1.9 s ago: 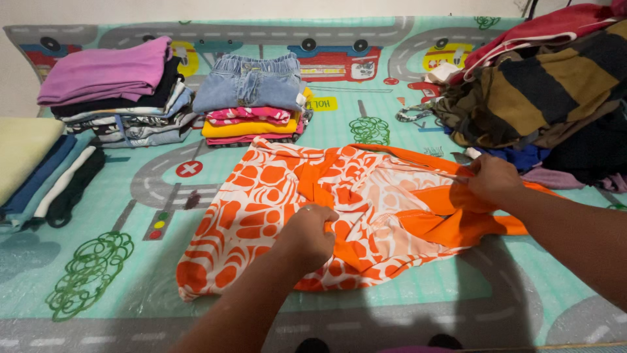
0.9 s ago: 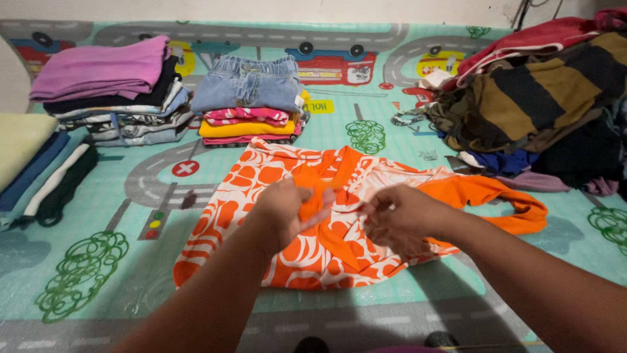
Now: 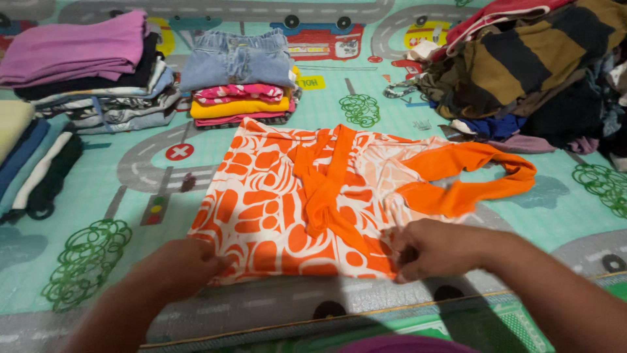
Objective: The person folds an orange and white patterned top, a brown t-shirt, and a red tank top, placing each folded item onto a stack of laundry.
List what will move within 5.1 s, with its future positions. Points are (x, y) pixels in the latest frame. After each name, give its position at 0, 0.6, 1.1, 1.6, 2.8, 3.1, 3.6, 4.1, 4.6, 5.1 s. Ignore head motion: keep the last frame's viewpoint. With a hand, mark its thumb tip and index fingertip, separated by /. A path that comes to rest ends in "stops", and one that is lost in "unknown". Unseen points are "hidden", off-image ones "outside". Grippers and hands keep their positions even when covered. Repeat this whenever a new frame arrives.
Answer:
orange and white patterned top: (318, 201) (324, 202) (319, 206) (310, 203) (306, 196) (305, 183) (310, 184) stops
left hand: (231, 257)/(210, 268) (304, 214)/(303, 205) (306, 142)/(324, 158) (297, 159)/(276, 175) (218, 266)/(223, 250) (202, 229)/(204, 235) (217, 166)/(213, 174) (214, 229)/(209, 228) (177, 219)/(185, 215) (233, 179)/(224, 163)
right hand: (399, 279)/(406, 270) (520, 185)/(533, 188) (379, 154)/(362, 142) (371, 216)/(360, 200) (391, 265)/(383, 248) (403, 209)/(399, 215) (384, 184)/(389, 195) (328, 209)/(329, 180) (326, 220)/(330, 182) (341, 190)/(337, 173)

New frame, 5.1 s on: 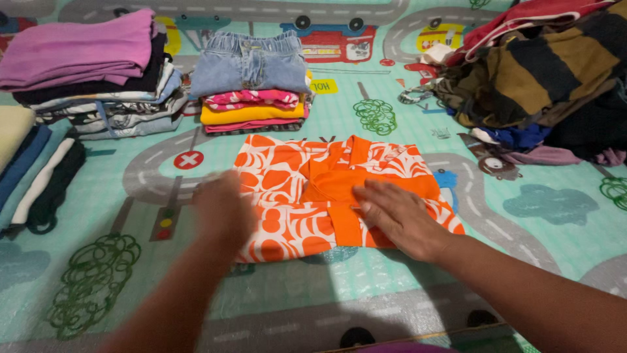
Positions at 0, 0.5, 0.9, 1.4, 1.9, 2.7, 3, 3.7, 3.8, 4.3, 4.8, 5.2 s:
orange and white patterned top: (338, 198) (338, 198) (331, 199) (334, 196) (331, 211) (324, 208) (324, 208) (324, 208) (324, 208) (336, 217) (353, 218) (418, 208)
left hand: (252, 195)/(243, 177) (281, 243)/(286, 211) (256, 149)/(264, 142) (248, 143)/(247, 138) (224, 190)/(221, 185) (282, 209)/(281, 185) (258, 193)/(234, 171) (270, 195)/(252, 171) (294, 196)/(278, 175) (244, 216)/(218, 199) (270, 175)/(264, 188) (381, 122)/(376, 116)
right hand: (368, 210)/(360, 190) (370, 213)/(374, 182) (395, 151)/(393, 143) (404, 150)/(404, 148) (425, 191)/(423, 190) (359, 210)/(363, 175) (369, 210)/(350, 179) (354, 206)/(369, 174) (341, 204)/(348, 166) (334, 228)/(328, 194) (382, 138)/(355, 163) (431, 185)/(409, 185)

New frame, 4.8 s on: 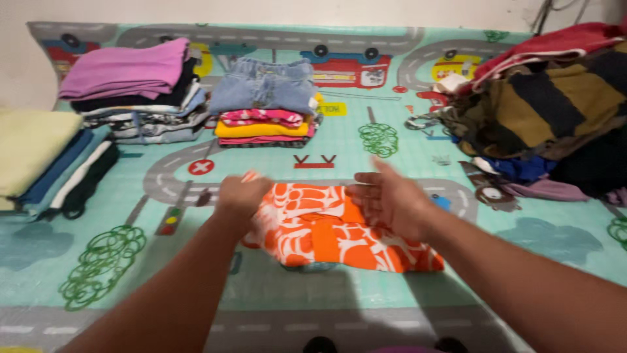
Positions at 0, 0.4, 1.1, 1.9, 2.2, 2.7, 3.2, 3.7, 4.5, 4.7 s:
orange and white patterned top: (338, 227) (398, 224) (397, 227) (392, 222) (395, 223) (395, 223) (395, 223) (395, 223) (372, 224) (346, 218)
left hand: (272, 182)/(265, 194) (373, 140)/(371, 135) (392, 230)/(374, 193) (406, 236)/(381, 191) (385, 225)/(374, 192) (382, 226)/(364, 186) (371, 210)/(350, 182) (376, 228)/(369, 194) (346, 207)/(307, 180) (312, 205)/(286, 192)
right hand: (374, 156)/(353, 178) (421, 205)/(403, 204) (455, 217)/(458, 201) (441, 215)/(454, 190) (390, 218)/(384, 190) (398, 230)/(423, 191) (399, 227)/(423, 196) (395, 244)/(412, 203) (420, 237)/(426, 215) (413, 230)/(430, 207)

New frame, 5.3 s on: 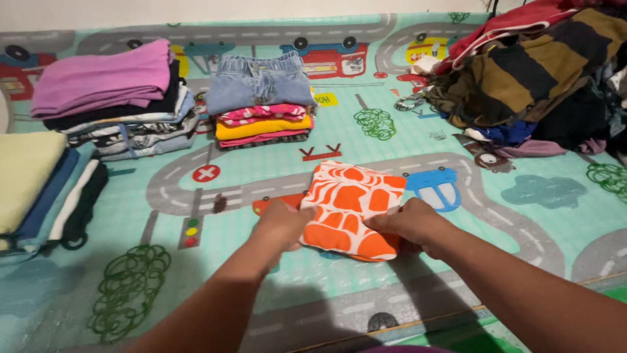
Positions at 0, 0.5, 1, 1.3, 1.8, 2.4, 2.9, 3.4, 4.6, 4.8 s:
orange and white patterned top: (353, 211) (345, 219) (351, 225) (352, 231) (215, 215) outside outside outside stops
left hand: (315, 210)/(302, 222) (323, 213)/(302, 230) (327, 211)/(335, 217) (319, 218)/(331, 210) (176, 215)/(201, 188) outside outside outside (30, 167)/(12, 137) (120, 204)/(104, 175)
right hand: (367, 218)/(382, 231) (373, 223)/(378, 225) (380, 217)/(374, 212) (377, 214)/(369, 209) (262, 200)/(246, 173) outside outside (10, 175)/(38, 142) (57, 193)/(81, 157) (142, 215)/(158, 174)

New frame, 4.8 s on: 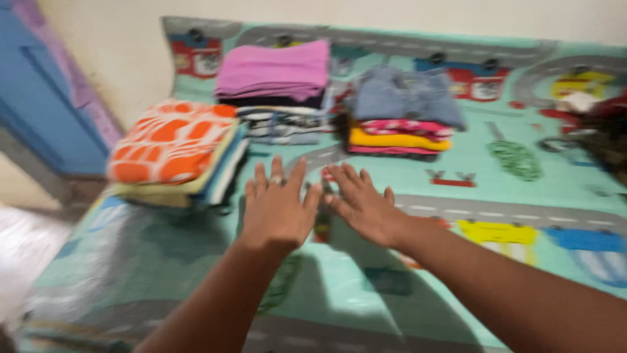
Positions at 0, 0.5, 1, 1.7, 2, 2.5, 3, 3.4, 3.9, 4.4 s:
brown and black striped t-shirt: (609, 142) (609, 142) (609, 142) outside outside outside (573, 244) (551, 283) (563, 307) (530, 262)
left hand: (317, 189)/(300, 159) (436, 216)/(409, 188) (497, 207)/(473, 183) (626, 223)/(590, 207) outside/(608, 206) outside (365, 222)/(346, 208) (391, 207)/(377, 168) (388, 293)/(383, 291) (435, 156)/(410, 120)
right hand: (328, 202)/(334, 166) (471, 217)/(475, 182) (559, 206)/(568, 186) outside outside outside outside/(612, 275) (623, 248)/(617, 231) outside outside

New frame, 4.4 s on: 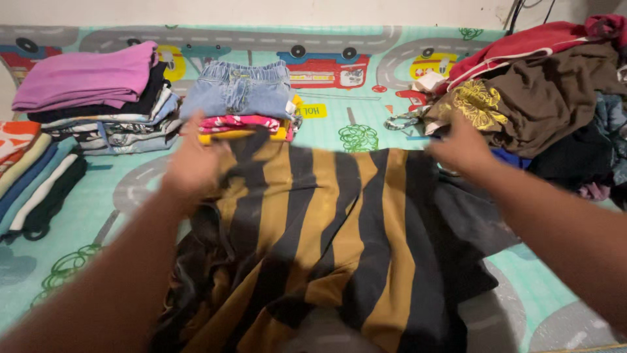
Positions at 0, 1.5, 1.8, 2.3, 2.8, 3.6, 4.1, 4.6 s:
brown and black striped t-shirt: (328, 240) (298, 247) (289, 257) (323, 244) (319, 259) (326, 259) (308, 244) (308, 243)
left hand: (226, 148)/(199, 114) (146, 263)/(128, 260) (126, 251)/(107, 236) (256, 304)/(220, 257) (247, 320)/(202, 281) (197, 216)/(196, 210) (178, 145)/(160, 145) (266, 236)/(257, 205)
right hand: (428, 148)/(442, 125) (387, 258)/(379, 232) (459, 229)/(475, 217) (473, 259)/(492, 255) (494, 257)/(500, 248) (440, 170)/(446, 162) (417, 148)/(423, 140) (390, 232)/(400, 214)

